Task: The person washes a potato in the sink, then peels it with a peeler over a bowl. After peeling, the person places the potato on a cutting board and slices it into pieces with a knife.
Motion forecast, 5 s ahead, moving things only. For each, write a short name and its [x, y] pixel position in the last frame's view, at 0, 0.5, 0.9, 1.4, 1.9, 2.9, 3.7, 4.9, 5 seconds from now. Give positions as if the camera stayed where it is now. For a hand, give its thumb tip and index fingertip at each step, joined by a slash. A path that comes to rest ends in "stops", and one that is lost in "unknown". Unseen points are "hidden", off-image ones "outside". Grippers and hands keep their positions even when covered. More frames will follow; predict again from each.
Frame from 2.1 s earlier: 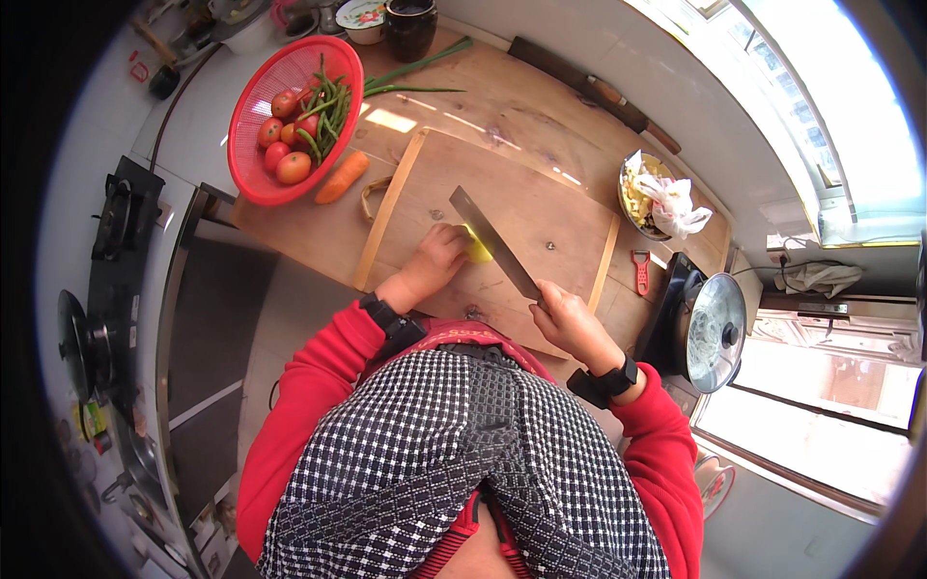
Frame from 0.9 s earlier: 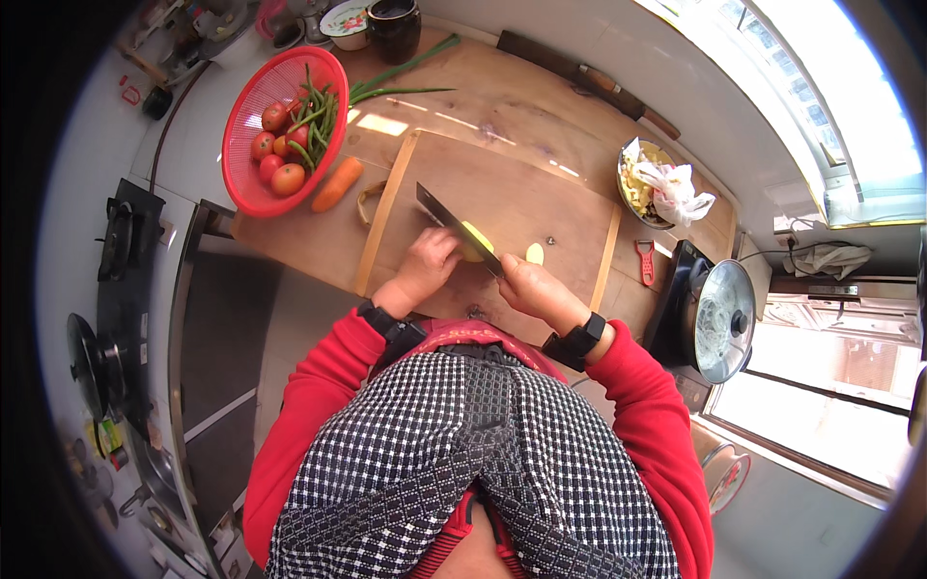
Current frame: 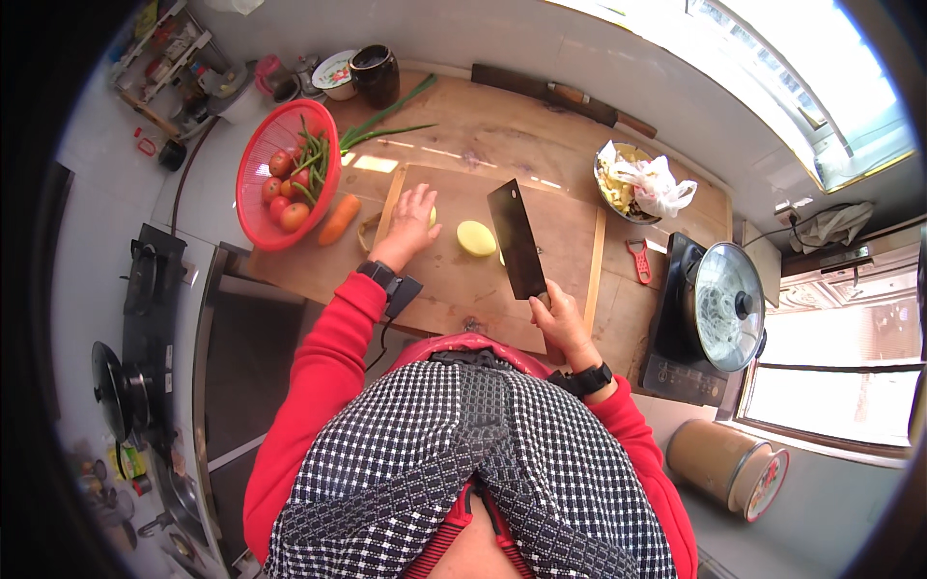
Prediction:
cleaver with wooden handle: [517, 240] [498, 263] [486, 273] [485, 271] [485, 271] [520, 265] [483, 257] [485, 264] [485, 265]
peeled potato half: [477, 237] [478, 273] [480, 271] [480, 270] [482, 269] [484, 274] [464, 264] stops
left hand: [441, 227]/[440, 199] [462, 277]/[465, 264] [467, 284]/[470, 272] [471, 291]/[475, 275] [472, 290]/[476, 276] [476, 289]/[499, 252] [471, 283]/[459, 240] [467, 283]/[475, 266] [468, 285]/[476, 267]
right hand: [532, 300]/[534, 285] [533, 319]/[529, 289] [532, 333]/[518, 294] [532, 336]/[518, 296] [535, 333]/[519, 294] [537, 330]/[544, 291] [519, 306]/[511, 270] [526, 326]/[514, 288] [525, 328]/[512, 291]

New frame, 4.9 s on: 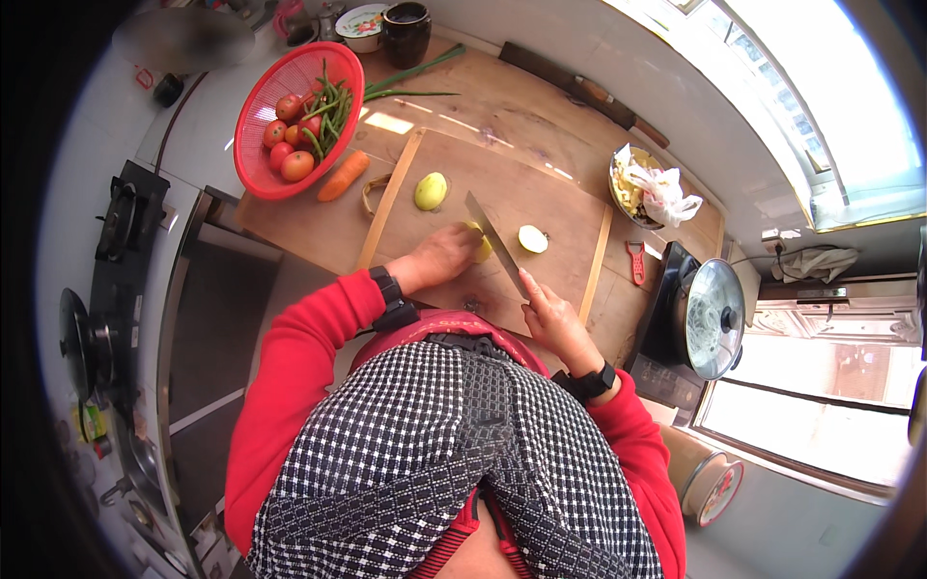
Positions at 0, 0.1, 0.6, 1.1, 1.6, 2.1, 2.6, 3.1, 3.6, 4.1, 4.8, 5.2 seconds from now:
right hand: [529, 311]/[524, 271] [528, 312]/[522, 274] [522, 322]/[512, 286] [523, 299]/[521, 259] [530, 315]/[523, 275] [529, 311]/[524, 271] [533, 318]/[524, 279] [525, 311]/[519, 273] [518, 304]/[514, 264] [524, 317]/[517, 277] [521, 315]/[515, 273] [514, 301]/[510, 261]

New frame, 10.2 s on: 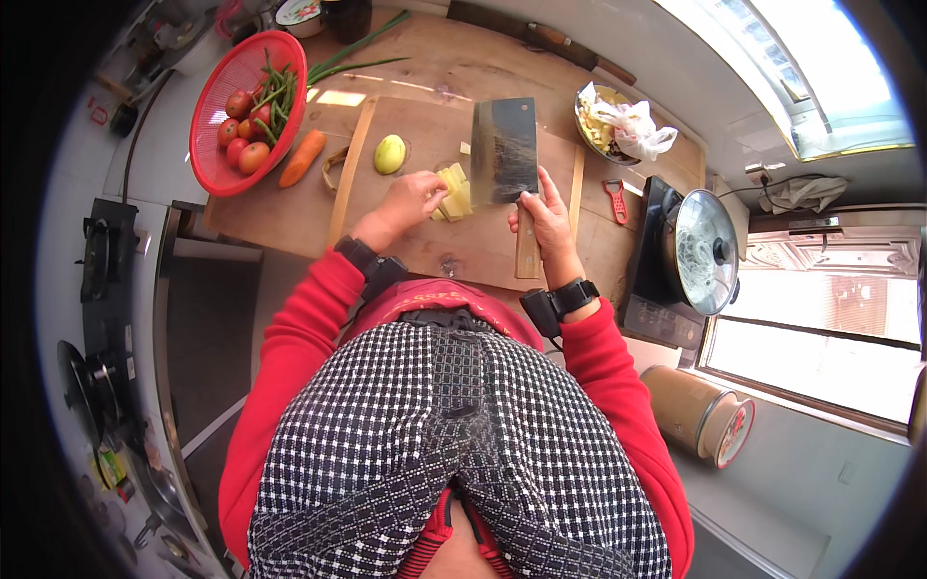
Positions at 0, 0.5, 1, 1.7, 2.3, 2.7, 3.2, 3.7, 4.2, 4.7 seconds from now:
cleaver with wooden handle: [505, 151] [524, 160] [522, 163] [552, 184] [522, 175] [516, 173] [471, 195] [501, 148] [487, 148] [509, 177]
peeled potato half: [452, 193] [452, 192] [452, 192] [452, 192] [456, 190] [474, 171] [471, 166] [455, 151] [447, 144] [457, 148]
left hand: [442, 194]/[444, 188] [409, 90]/[426, 86] [391, 84]/[423, 83] [422, 200]/[421, 194] [447, 230]/[436, 223] [456, 163]/[445, 168] [389, 102]/[410, 104] [402, 111]/[428, 113] [436, 131]/[487, 141] [432, 126]/[475, 133]
right hand: [523, 196]/[536, 169] [536, 195]/[542, 180] [529, 201]/[543, 187] [550, 231]/[560, 214] [534, 238]/[540, 222] [538, 235]/[544, 217] [517, 233]/[520, 217] [530, 196]/[526, 194] [516, 189]/[507, 195] [540, 221]/[533, 223]

